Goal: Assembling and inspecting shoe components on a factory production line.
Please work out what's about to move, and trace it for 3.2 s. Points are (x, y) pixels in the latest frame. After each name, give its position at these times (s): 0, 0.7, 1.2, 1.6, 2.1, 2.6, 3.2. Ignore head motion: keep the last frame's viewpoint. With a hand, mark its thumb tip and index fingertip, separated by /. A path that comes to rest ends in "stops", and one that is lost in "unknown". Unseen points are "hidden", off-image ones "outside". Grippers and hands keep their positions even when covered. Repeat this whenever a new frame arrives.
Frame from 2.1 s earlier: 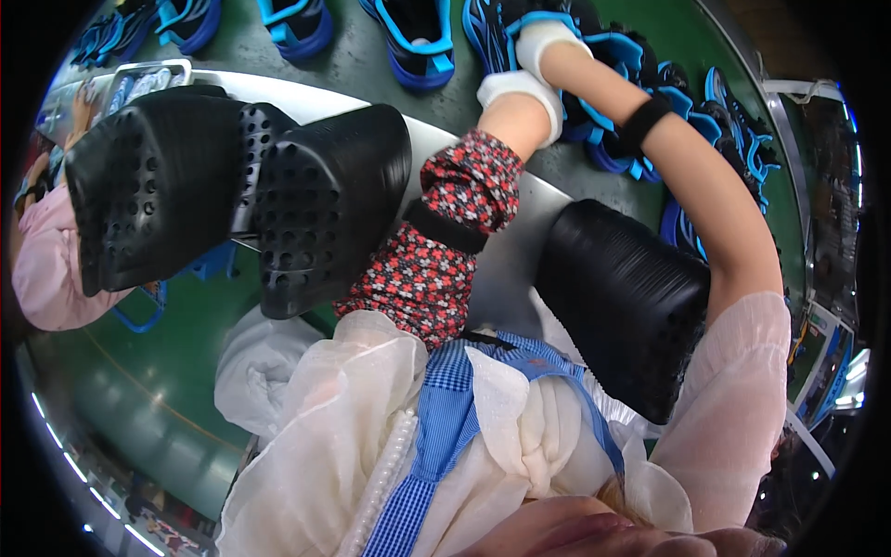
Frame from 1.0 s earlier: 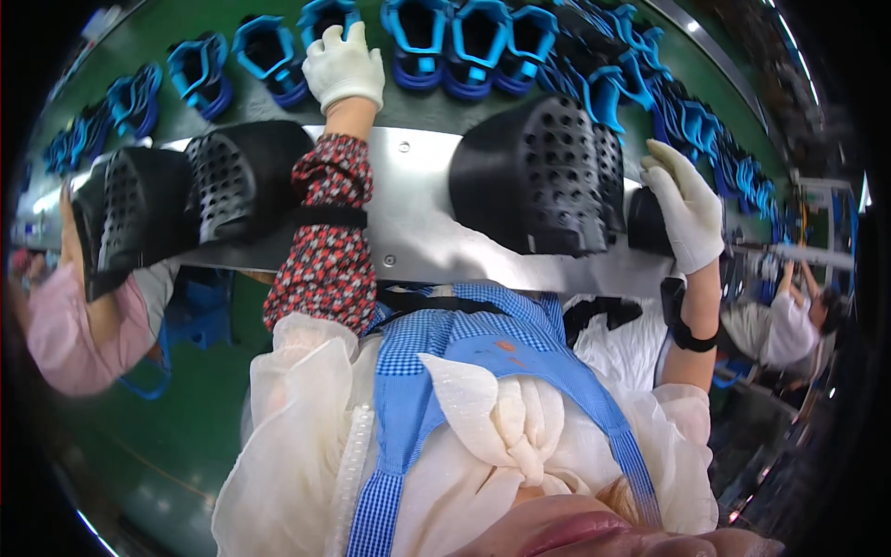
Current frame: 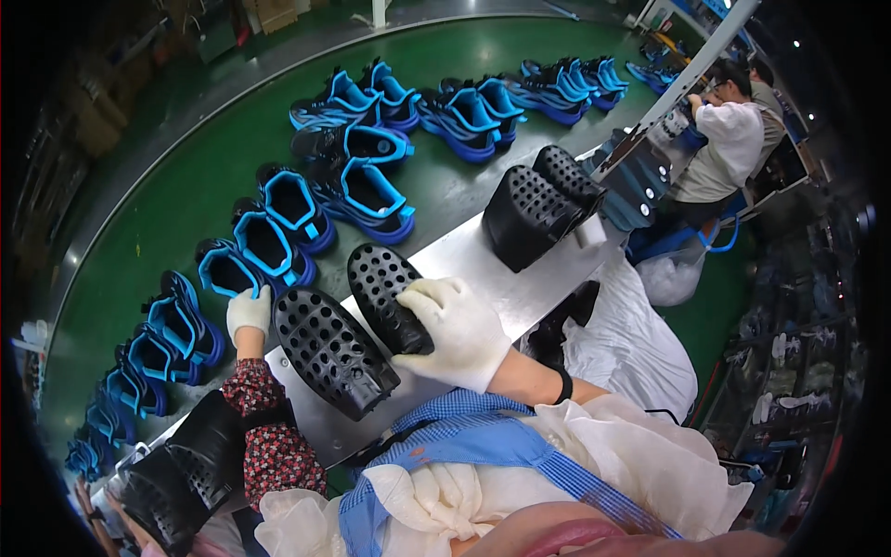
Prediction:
black perforated shoe insert: (390, 295) (412, 287) (320, 299) (307, 258) (240, 247) (207, 295) hidden
black and blue sneaker: (232, 273) (237, 276) (223, 286) (210, 296) (190, 312) (195, 301) (202, 304)
left hand: (266, 287)/(257, 296) (265, 292)/(232, 279) (238, 297)/(286, 199) (273, 284)/(267, 186) (241, 256)/(233, 224) (243, 309)/(233, 304) (248, 311)/(247, 306)
right hand: (405, 355)/(405, 299) (439, 333)/(440, 271) (383, 362)/(358, 279) (368, 309)/(352, 225) (268, 268)/(289, 239) (202, 287)/(232, 270) (216, 305)/(224, 294)

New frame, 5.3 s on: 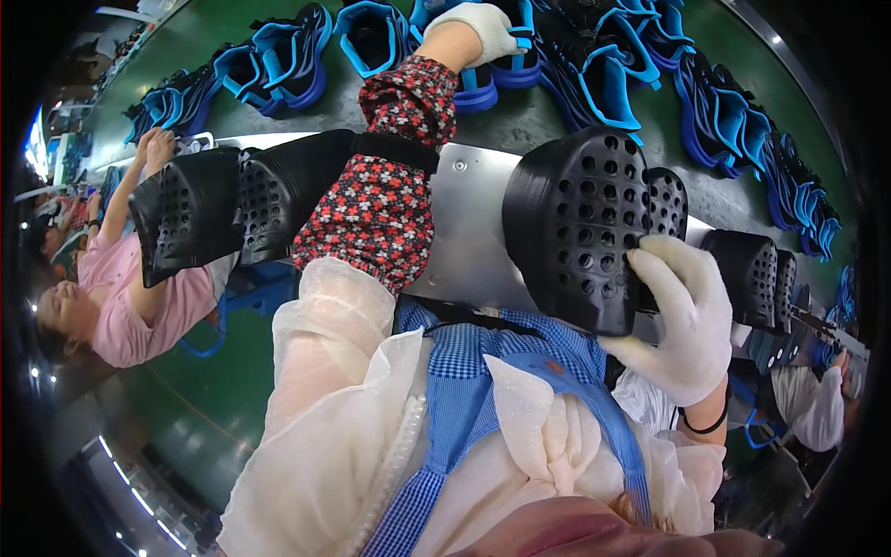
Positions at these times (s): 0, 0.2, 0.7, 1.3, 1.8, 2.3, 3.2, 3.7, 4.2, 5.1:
black perforated shoe insert: (663, 209) (663, 209) (663, 246) (552, 120) (473, 90) (453, 57) hidden hidden hidden hidden
black and blue sneaker: (457, 58) (462, 63) (452, 63) (429, 36) (429, 36) (440, 49) (433, 54) (387, 56) (369, 62) (369, 74)
black and blue sneaker: (515, 45) (515, 45) (515, 45) (515, 45) (515, 45) (515, 45) (515, 45) (515, 45) (515, 45) (421, 41)
black and blue sneaker: hidden hidden hidden hidden hidden hidden hidden hidden outside (720, 135)
left hand: (509, 41)/(494, 40) (516, 52)/(499, 51) (522, 66)/(494, 39) (450, 15)/outside (400, 30)/(411, 31) (461, 90)/(455, 89) (453, 104)/(458, 106) (432, 96)/(420, 99) (440, 57)/(408, 30) (462, 82)/(437, 72)
right hand: (608, 338)/(638, 259) (605, 338)/(632, 264) (624, 329)/(656, 290) (573, 231)/(599, 101) (459, 121)/(513, 94) (451, 41)/(504, 54) (433, 61)/(434, 59) (385, 60)/(411, 59) (592, 10)/outside (697, 125)/(707, 116)

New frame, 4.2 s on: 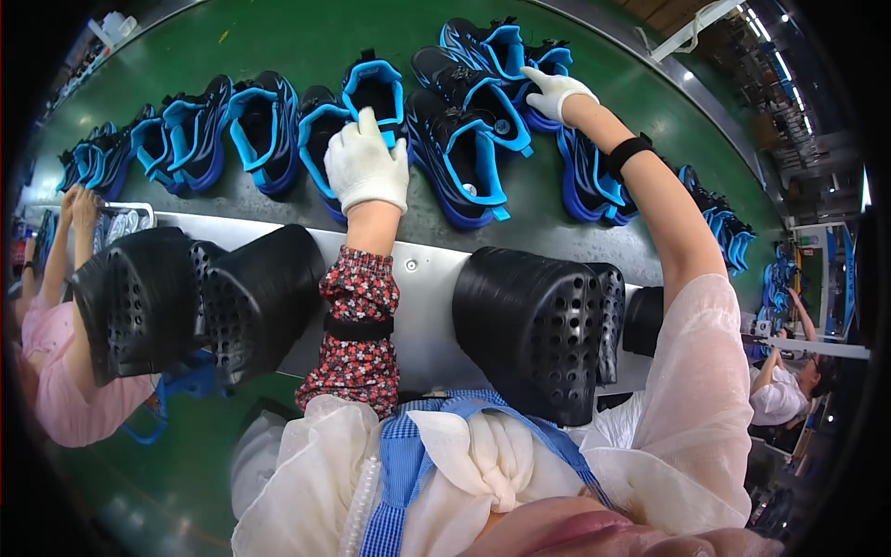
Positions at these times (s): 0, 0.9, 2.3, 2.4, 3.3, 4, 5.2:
black perforated shoe insert: (607, 320) (607, 320) (589, 299) (590, 300) (581, 246) (474, 156) hidden
black and blue sneaker: (373, 95) (390, 127) (460, 159) (459, 157) (435, 126) (435, 126) (433, 138)
black and blue sneaker: (546, 77) (636, 190) hidden hidden hidden hidden hidden
left hand: (400, 144)/(373, 114) (416, 169)/(391, 157) (456, 218)/(442, 182) (456, 222)/(444, 186) (581, 214)/(643, 224) (461, 143)/(487, 149) (445, 193)/(440, 193)
right hand: (532, 96)/(524, 71) (616, 187)/(624, 176) (592, 359)/(618, 321) (592, 361)/(618, 321) (632, 341)/(656, 258) (504, 173)/(533, 180) (427, 148)/(430, 139)

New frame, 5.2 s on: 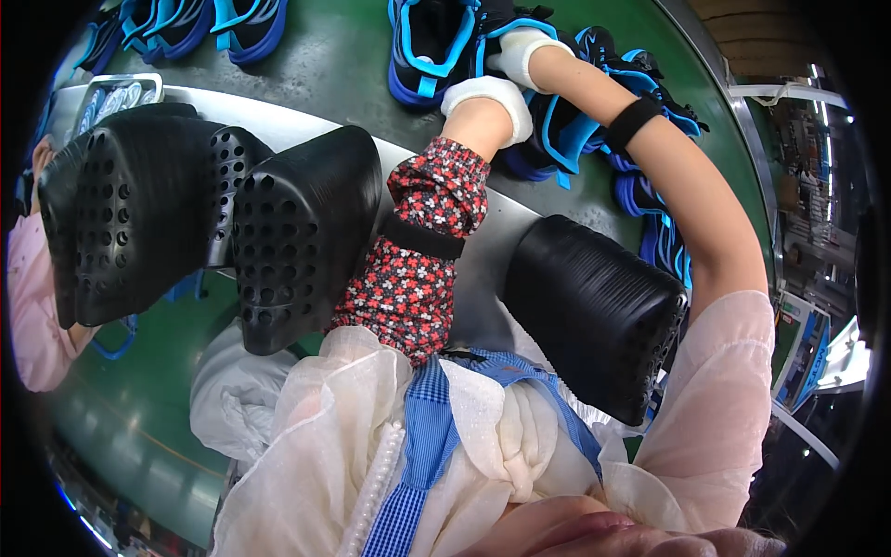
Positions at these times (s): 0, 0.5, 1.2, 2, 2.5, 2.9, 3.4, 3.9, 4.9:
black perforated shoe insert: hidden hidden (667, 277) (657, 219) (638, 144) (576, 79) (544, 55) hidden hidden
black and blue sneaker: (507, 56) (492, 42) (435, 9) stops
black and blue sneaker: (550, 139) (550, 139) (536, 58) (550, 67) (530, 51) (514, 40) (495, 27) (472, 25) (484, 24)
left hand: (512, 117)/(499, 114) (507, 103)/(486, 97) (528, 87)/(505, 58) (513, 72)/(492, 39) (654, 49)/(665, 55) outside (515, 90)/(511, 72) (500, 91)/(492, 87) (475, 63)/(451, 49)
right hand: (496, 63)/(500, 55) (497, 49)/(502, 38) (646, 313)/(672, 263) (621, 265)/(647, 237) (670, 209)/(685, 156) (596, 105)/(607, 99) (561, 49)/(581, 65) (479, 50)/(489, 50) (648, 95)/(650, 95)

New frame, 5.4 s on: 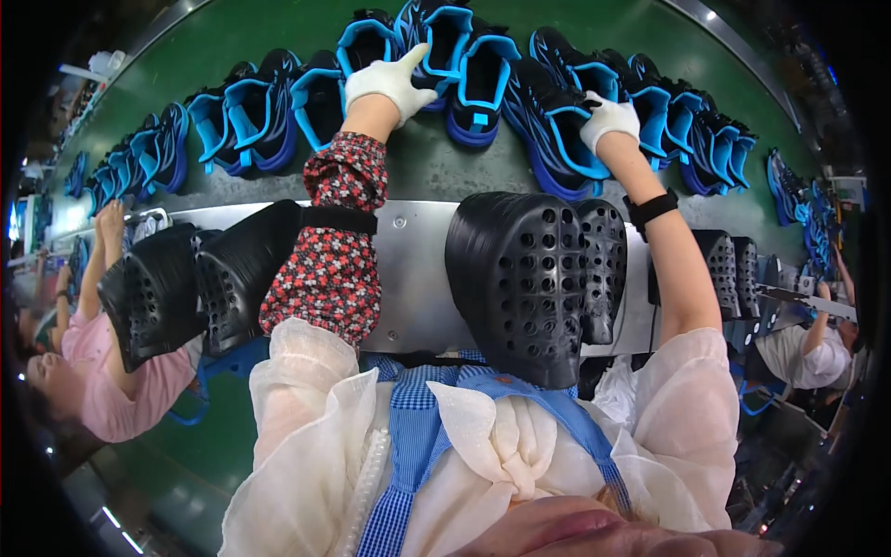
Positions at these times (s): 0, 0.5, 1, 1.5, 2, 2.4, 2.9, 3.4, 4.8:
black perforated shoe insert: (601, 267) (601, 267) (601, 267) (601, 267) (601, 267) (601, 267) (606, 270) (613, 252) (413, 116)
black and blue sneaker: (320, 104) (320, 104) (320, 104) (310, 107) (364, 106) (350, 85) (365, 82) (279, 126) (279, 126)
black and blue sneaker: (369, 52) (369, 51) (447, 90) (431, 120) (431, 120) (431, 120) (431, 120) (431, 120) (386, 110)
black and blue sneaker: (437, 46) (430, 55) (516, 102) (504, 119) stops
black and blue sneaker: (554, 132) (598, 112) (620, 142) stops
black and blue sneaker: (585, 79) (634, 75) (648, 85) (600, 117) stops
left hand: (429, 94)/(417, 49) (434, 100)/(431, 80) (494, 142)/(517, 100) (349, 123)/(335, 119) (383, 88)/(368, 91) (358, 97)/(361, 91) (399, 109)/(386, 86) (565, 184)/(611, 141) (427, 148)/(419, 137)
right hand: (588, 120)/(583, 102) (646, 108)/(643, 100) (663, 110)/(672, 89) (661, 237)/(664, 217) (649, 261)/(651, 244) (642, 283)/(647, 260) (590, 323)/(618, 285) (667, 349)/(698, 267) (427, 104)/(468, 107)

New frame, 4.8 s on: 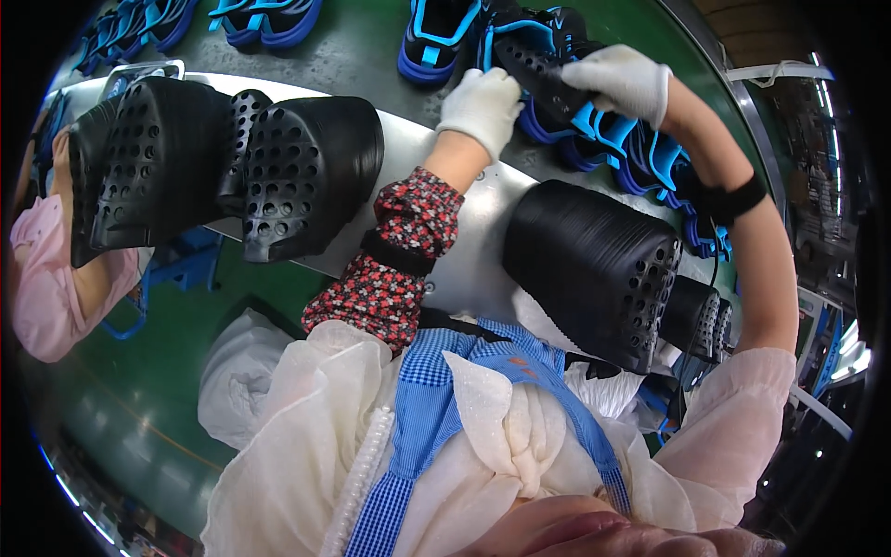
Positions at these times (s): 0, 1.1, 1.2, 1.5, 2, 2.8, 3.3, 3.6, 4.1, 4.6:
black perforated shoe insert: hidden (663, 282) (663, 282) (663, 282) (663, 282) (667, 293) (661, 295) (623, 199) (542, 99) (602, 107)
black and blue sneaker: (512, 56) (484, 49) (492, 45) (499, 34) stops
black and blue sneaker: (613, 123) (613, 123) (613, 123) (554, 48) (541, 78) (559, 75) (542, 54) (534, 44) stops
black and blue sneaker: (660, 166) (660, 166) (660, 166) (660, 166) (621, 125) (637, 119) (637, 119) (637, 119) (637, 119) hidden
black and blue sneaker: (680, 186) (680, 186) (680, 186) (680, 186) (639, 139) (676, 160) (676, 160) (676, 160) (676, 160) hidden
black and blue sneaker: (678, 161) (678, 161) (678, 161) (671, 115) (674, 122) (749, 248) (749, 248) (749, 248) (749, 248) hidden
left hand: (521, 108)/(516, 94) (495, 88)/(480, 69) (491, 84)/(474, 60) (558, 110)/(567, 65) (594, 158)/(586, 138) (584, 150)/(597, 116) (699, 176)/(715, 171) (626, 98)/(652, 73) (518, 20)/(503, 0) (528, 73)/(522, 72)
right hand: (568, 76)/(592, 97) (615, 56)/(614, 61) (641, 66)/(642, 65) (646, 125)/(656, 113) (667, 141)/(668, 125) (615, 337)/(654, 300) (641, 380)/(698, 338) (636, 298)/(663, 212) (604, 181)/(623, 165) (630, 134)/(641, 139)

